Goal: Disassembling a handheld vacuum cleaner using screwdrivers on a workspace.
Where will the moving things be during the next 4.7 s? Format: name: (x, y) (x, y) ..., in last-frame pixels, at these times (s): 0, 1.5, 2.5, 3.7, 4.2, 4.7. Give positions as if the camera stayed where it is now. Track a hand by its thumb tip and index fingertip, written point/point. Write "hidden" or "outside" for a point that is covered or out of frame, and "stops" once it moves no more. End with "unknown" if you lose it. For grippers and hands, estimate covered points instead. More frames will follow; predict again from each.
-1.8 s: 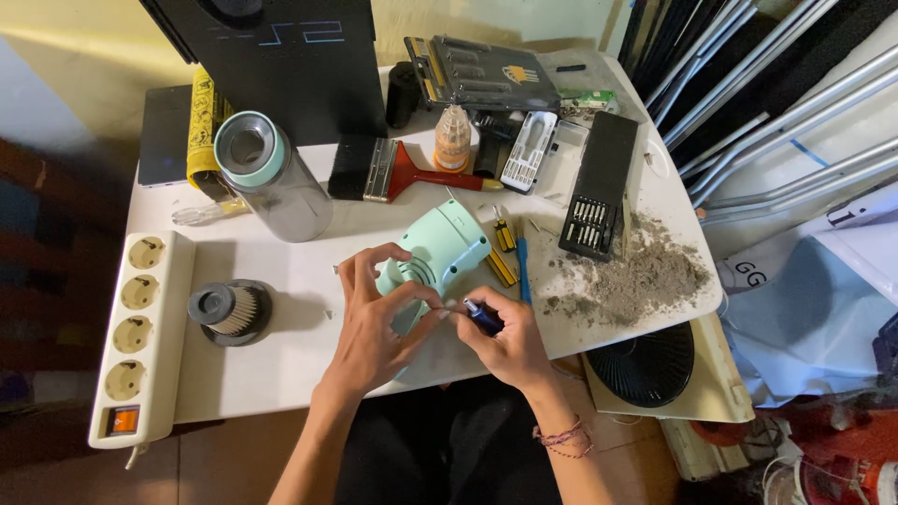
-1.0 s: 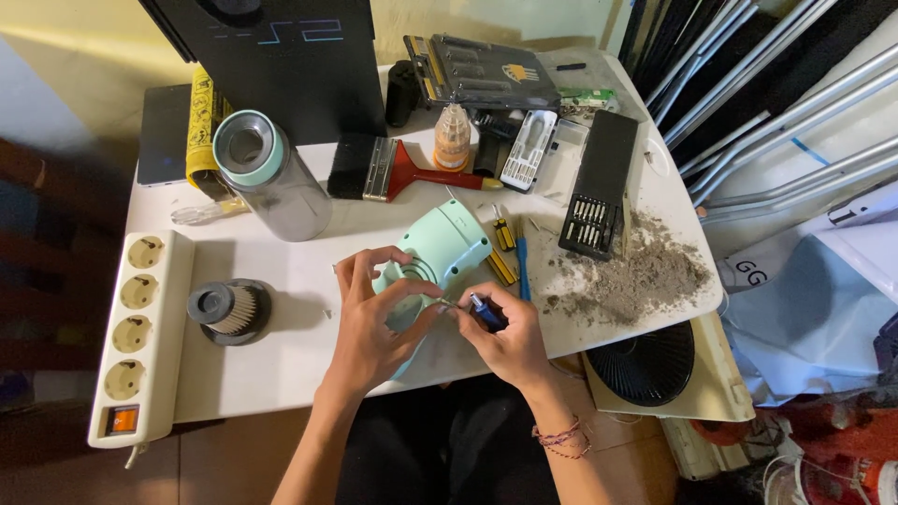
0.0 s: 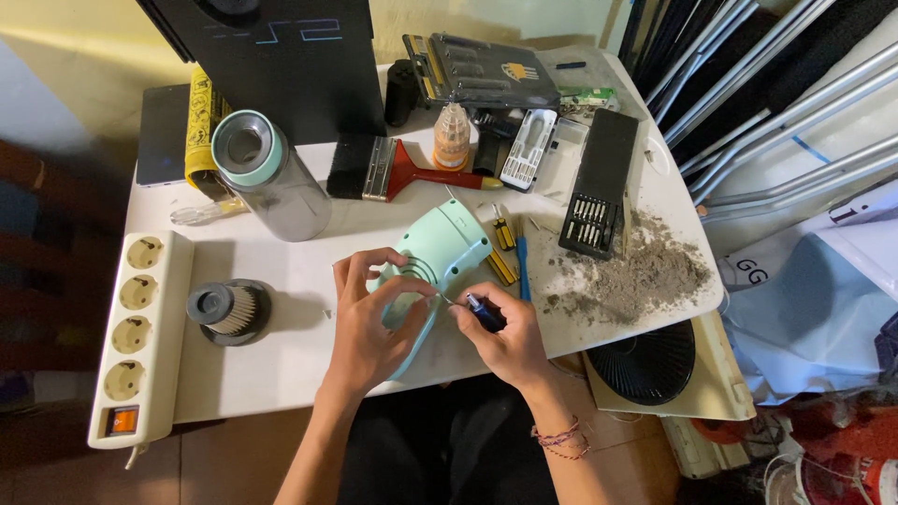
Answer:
blue precision screwdriver handle: (483, 311) (562, 272) (589, 249) (615, 259) (688, 248) (688, 238)
small metal screwdriver bit: (448, 299) (527, 242) (559, 230) (580, 234) hidden hidden
left hand: (423, 307)/(431, 292) (399, 294)/(391, 261) (398, 296)/(388, 261) (401, 300)/(384, 254) stops
right hand: (454, 311)/(460, 309) (533, 256)/(533, 259) (566, 237)/(566, 234) (591, 244)/(592, 244) (668, 233)/(675, 232) (667, 226)/(668, 225)

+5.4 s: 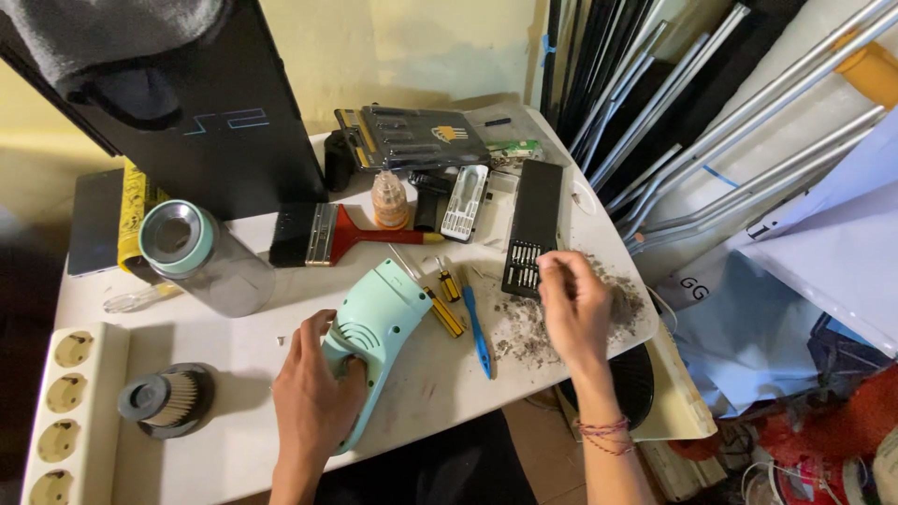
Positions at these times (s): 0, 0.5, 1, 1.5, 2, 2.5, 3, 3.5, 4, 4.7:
blue precision screwdriver handle: (567, 285) (504, 312) (478, 336) (474, 342) (473, 344) (473, 344) (487, 342) stops
right hand: (546, 262)/(536, 266) (485, 295)/(485, 293) (461, 320)/(452, 319) (482, 317)/(458, 328) (478, 317)/(456, 332) (475, 322)/(456, 335) (494, 317)/(482, 320) (504, 315)/(492, 314) (505, 314)/(484, 317) (496, 322)/(484, 318)

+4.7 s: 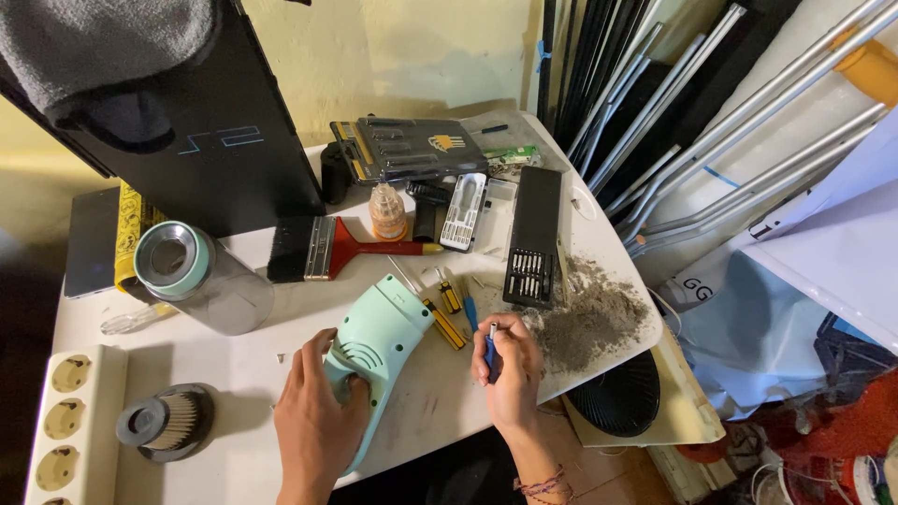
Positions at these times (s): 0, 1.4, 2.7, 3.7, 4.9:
blue precision screwdriver handle: (491, 349) (520, 302) (484, 243) stops
right hand: (499, 334)/(486, 330) (527, 288)/(515, 284) (463, 245)/(471, 218) (467, 246)/(483, 207) (468, 247)/(477, 230)

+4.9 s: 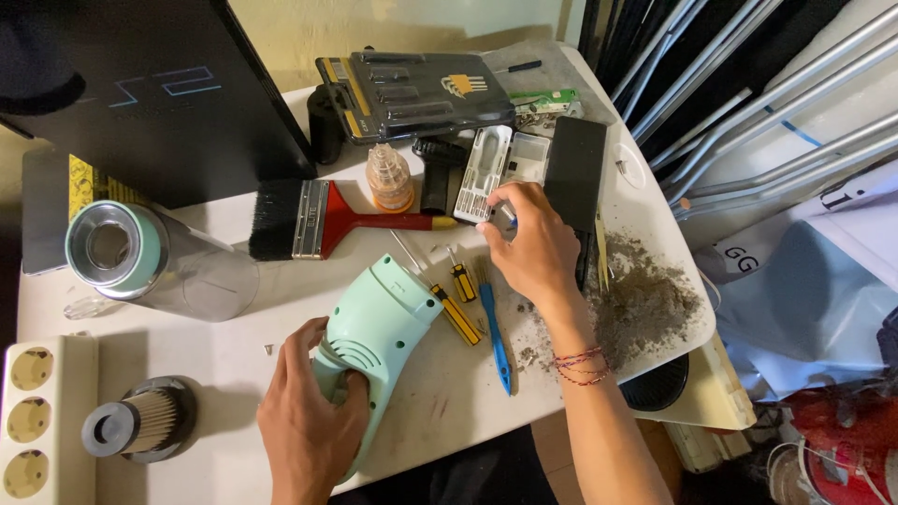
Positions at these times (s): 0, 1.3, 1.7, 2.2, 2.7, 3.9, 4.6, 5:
blue precision screwdriver handle: (511, 219) (517, 224) (514, 227) (529, 221) (536, 267) (543, 265) (518, 257) (520, 259)
right hand: (484, 225)/(496, 204) (497, 212)/(503, 175) (501, 220)/(486, 201) (503, 212)/(504, 185) (512, 275)/(513, 256) (524, 270)/(526, 252) (508, 271)/(501, 252) (507, 271)/(503, 254)

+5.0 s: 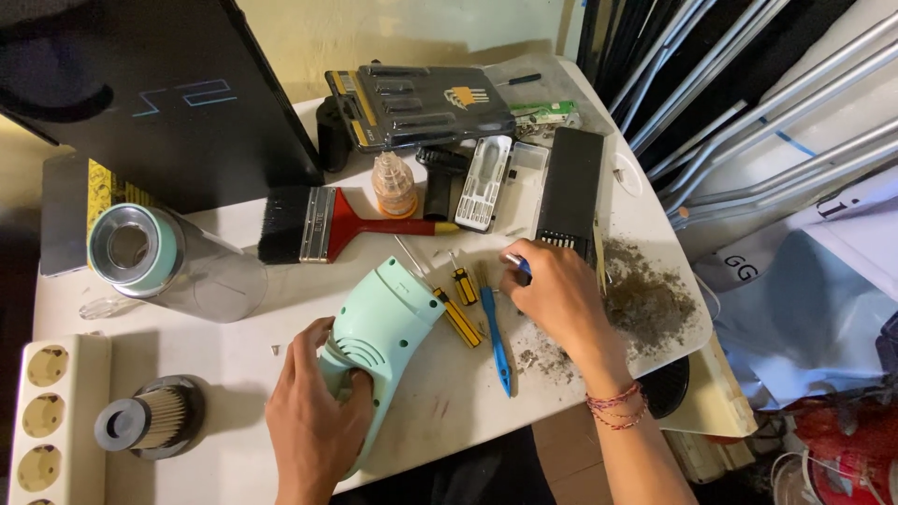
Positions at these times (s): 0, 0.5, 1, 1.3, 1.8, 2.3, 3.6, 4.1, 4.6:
blue precision screwdriver handle: (521, 264) (539, 261) (556, 262) (554, 266) (523, 255) (536, 268) (442, 382) (446, 397) (435, 409)
mint green handheld vacuum body: (370, 341) (371, 343) (371, 343) (371, 343) (370, 345) (371, 346) (356, 364) (360, 360) (361, 354)
small metal screwdriver bit: hidden hidden (502, 290) (502, 290) (501, 282) (500, 274) (382, 385) (399, 393) (395, 400)
left hand: (358, 372)/(329, 321) (358, 372)/(330, 323) (358, 373)/(329, 322) (356, 372)/(329, 323) (355, 374)/(328, 325) (355, 376)/(326, 326) (371, 404)/(359, 392) (379, 416)/(376, 403) (383, 419)/(380, 403)
right hand: (508, 275)/(504, 258) (515, 271)/(511, 248) (528, 265)/(529, 251) (534, 272)/(534, 258) (516, 271)/(512, 249) (503, 276)/(503, 269) (403, 392)/(398, 378) (429, 403)/(405, 389) (416, 418)/(401, 400)

